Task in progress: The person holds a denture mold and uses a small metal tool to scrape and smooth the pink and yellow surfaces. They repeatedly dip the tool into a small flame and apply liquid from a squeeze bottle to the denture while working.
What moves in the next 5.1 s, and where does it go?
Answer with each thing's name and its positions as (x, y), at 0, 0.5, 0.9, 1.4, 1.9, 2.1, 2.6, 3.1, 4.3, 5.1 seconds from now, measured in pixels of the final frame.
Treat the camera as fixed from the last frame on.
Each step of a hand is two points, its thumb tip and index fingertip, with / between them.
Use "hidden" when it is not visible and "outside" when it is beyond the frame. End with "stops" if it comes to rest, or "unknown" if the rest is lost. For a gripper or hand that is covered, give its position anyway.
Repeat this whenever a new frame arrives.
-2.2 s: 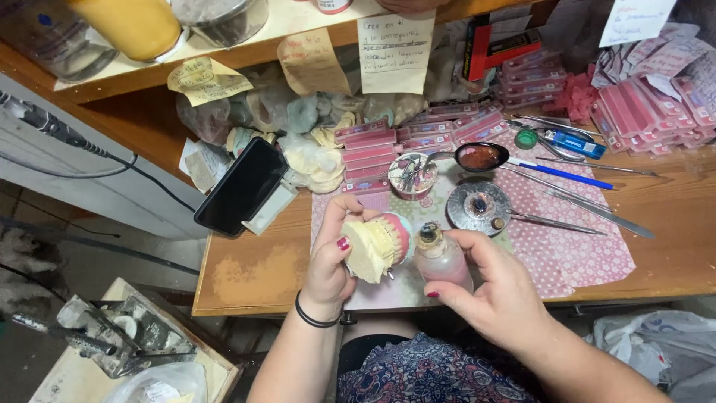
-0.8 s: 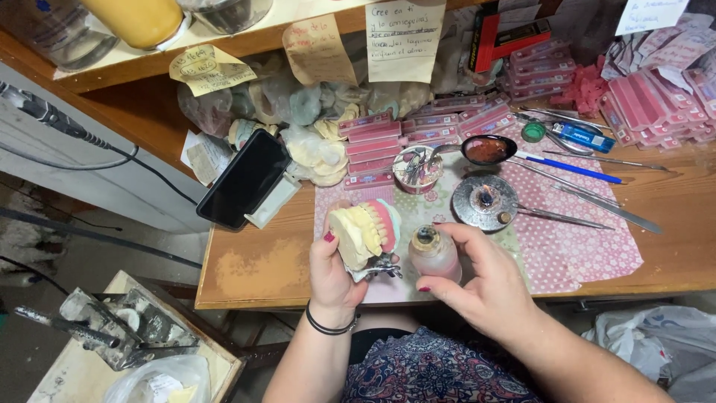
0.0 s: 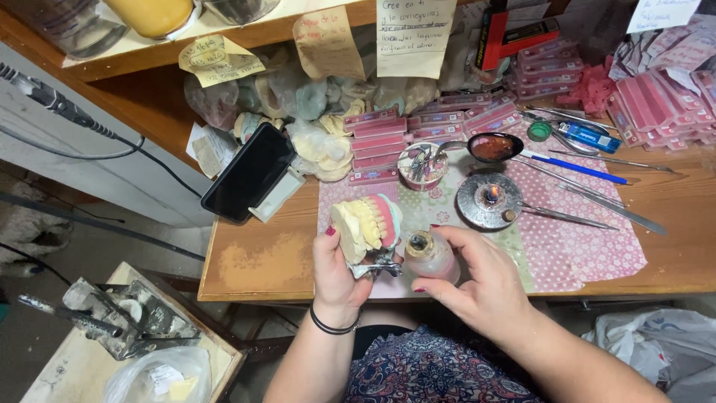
denture mold on hinged metal articulator: (366, 229) (364, 228) (361, 228) (392, 238) (407, 257) (409, 262) (420, 267) (428, 242) (424, 235) (427, 235)
pink squeeze bottle torch: (431, 259) (428, 267) (501, 246) outside (693, 192) stops
thin metal wax carving tool: (568, 181) (568, 181) (568, 181) (568, 181) (568, 181) (568, 181) (568, 181) (568, 181) (596, 181) (546, 264)
left hand: (339, 223)/(377, 202) (336, 220)/(372, 198) (337, 225)/(373, 209) (392, 270)/(361, 212) (417, 286)/(374, 232) (418, 291)/(378, 236) (432, 290)/(412, 227) (425, 262)/(417, 211) (423, 259)/(409, 205) (428, 256)/(415, 204)
right hand: (418, 288)/(438, 231) (412, 296)/(428, 245) (480, 268)/(507, 222) (692, 193)/outside (550, 253)/(549, 238) (446, 306)/(431, 248) (439, 295)/(423, 251) (606, 198)/(599, 186) (620, 207)/(612, 170) (488, 255)/(490, 254)

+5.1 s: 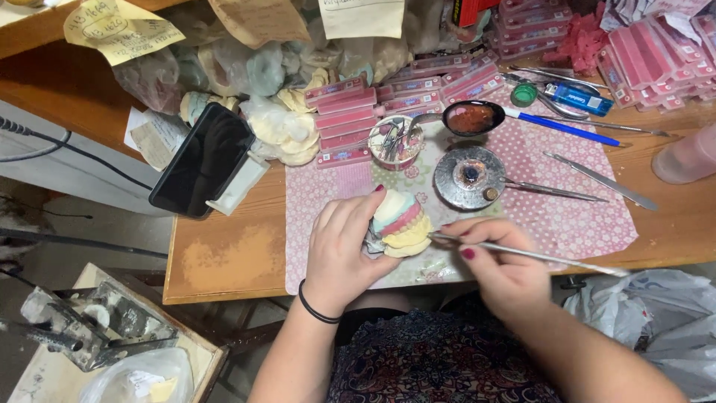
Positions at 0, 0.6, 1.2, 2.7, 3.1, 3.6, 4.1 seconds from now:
thin metal wax carving tool: (528, 254) (513, 245) (511, 243) (496, 250) (495, 256) (490, 270) (492, 272)
right hand: (466, 244)/(468, 242) (448, 229)/(460, 229) (446, 227)/(458, 228) (441, 231)/(453, 234) (435, 232)/(448, 239) (426, 237)/(438, 247) (427, 236)/(438, 247)

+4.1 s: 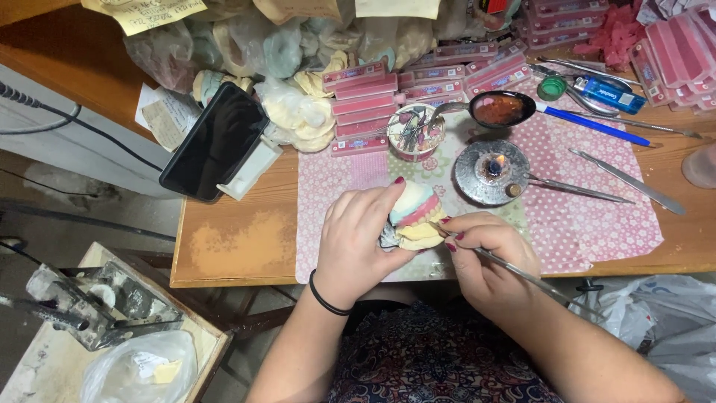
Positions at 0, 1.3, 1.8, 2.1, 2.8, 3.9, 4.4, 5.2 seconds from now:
thin metal wax carving tool: (516, 272) (632, 87) (629, 62) (632, 65) (669, 138) (518, 239) (530, 238) (532, 245)
left hand: (421, 239)/(401, 184) (421, 245)/(400, 188) (418, 247)/(398, 188) (418, 245)/(397, 187) (398, 257)/(387, 194) (404, 240)/(400, 189) stops
right hand: (448, 231)/(458, 243) (570, 100)/(582, 85) (578, 97)/(571, 85) (580, 94)/(582, 84) (607, 138)/(634, 130) (454, 233)/(478, 231) (454, 230)/(476, 228) (451, 235)/(470, 235)

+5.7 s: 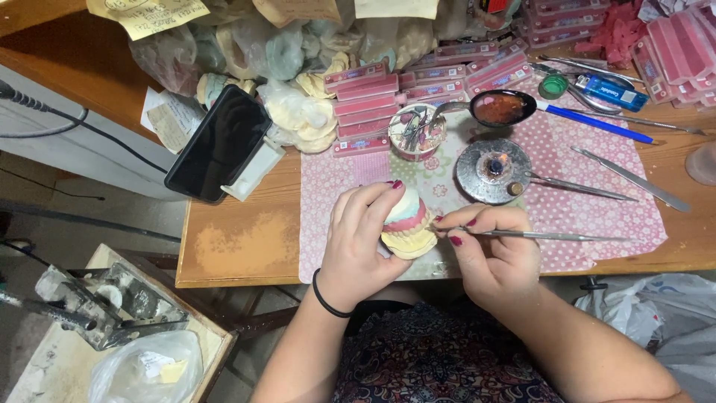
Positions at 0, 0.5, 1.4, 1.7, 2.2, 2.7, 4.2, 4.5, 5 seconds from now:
thin metal wax carving tool: (528, 234) (535, 215) (522, 218) (534, 235) (531, 232) (529, 249) (536, 227) (530, 226) (532, 234)
right hand: (454, 231)/(471, 231) (459, 217)/(478, 215) (464, 222)/(484, 219) (458, 228)/(477, 228) (452, 224)/(470, 224) (448, 231)/(467, 232) (458, 220)/(476, 220) (456, 220)/(474, 220) (452, 223)/(471, 225)

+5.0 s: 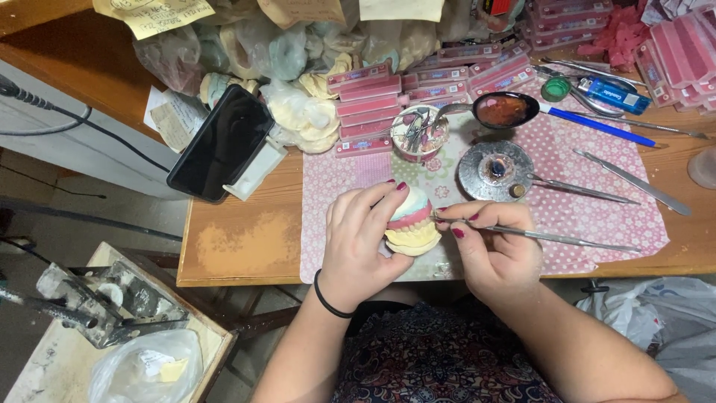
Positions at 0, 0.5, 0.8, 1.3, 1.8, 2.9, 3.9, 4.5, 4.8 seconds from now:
thin metal wax carving tool: (534, 235) (536, 228) (560, 226) (525, 229) (524, 235) (521, 237) (523, 226) (628, 100) (625, 45)
left hand: (404, 240)/(407, 190) (403, 241)/(407, 190) (395, 247)/(393, 190) (400, 247)/(389, 189) (407, 246)/(392, 192) (411, 243)/(400, 198) (407, 244)/(402, 197) (415, 245)/(395, 191) (398, 245)/(390, 187)
right hand: (454, 223)/(472, 225) (459, 222)/(476, 222) (477, 225)/(499, 225) (458, 234)/(481, 232) (447, 237)/(470, 234) (446, 237)/(465, 235) (449, 231)/(471, 229) (573, 107)/(604, 93) (566, 92)/(560, 83)

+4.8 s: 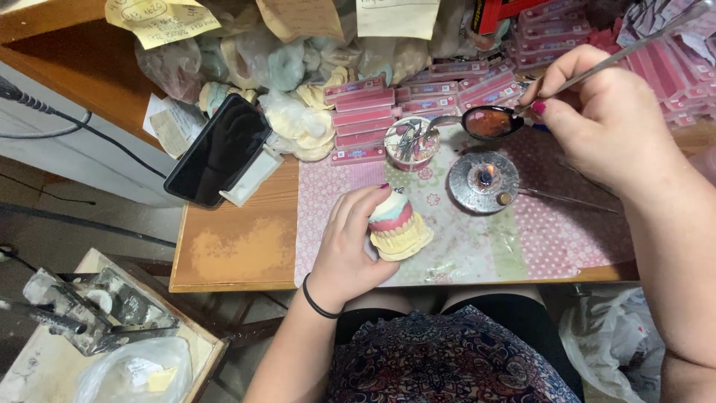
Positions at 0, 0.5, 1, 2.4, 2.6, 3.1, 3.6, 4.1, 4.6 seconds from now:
denture mold on hinged metal articulator: (398, 225) (397, 225) (393, 222) (417, 226) (424, 232) (409, 250) (387, 251) (407, 268) (414, 308)
thin metal wax carving tool: (604, 64) (612, 56) (601, 131) (565, 162) stops
left hand: (394, 250)/(387, 193) (395, 249)/(386, 192) (400, 245)/(381, 188) (410, 252)/(381, 203) (418, 270)/(387, 214) (385, 251)/(410, 204) (367, 230)/(347, 199) (391, 282)/(382, 209) (416, 315)/(437, 318)
right hand: (552, 106)/(546, 98) (558, 94)/(571, 81) (605, 142)/(594, 124) (453, 244)/(414, 210) (462, 243)/(423, 213) (428, 269)/(406, 226) (439, 307)/(409, 236) (465, 334)/(436, 242) (486, 315)/(428, 238)

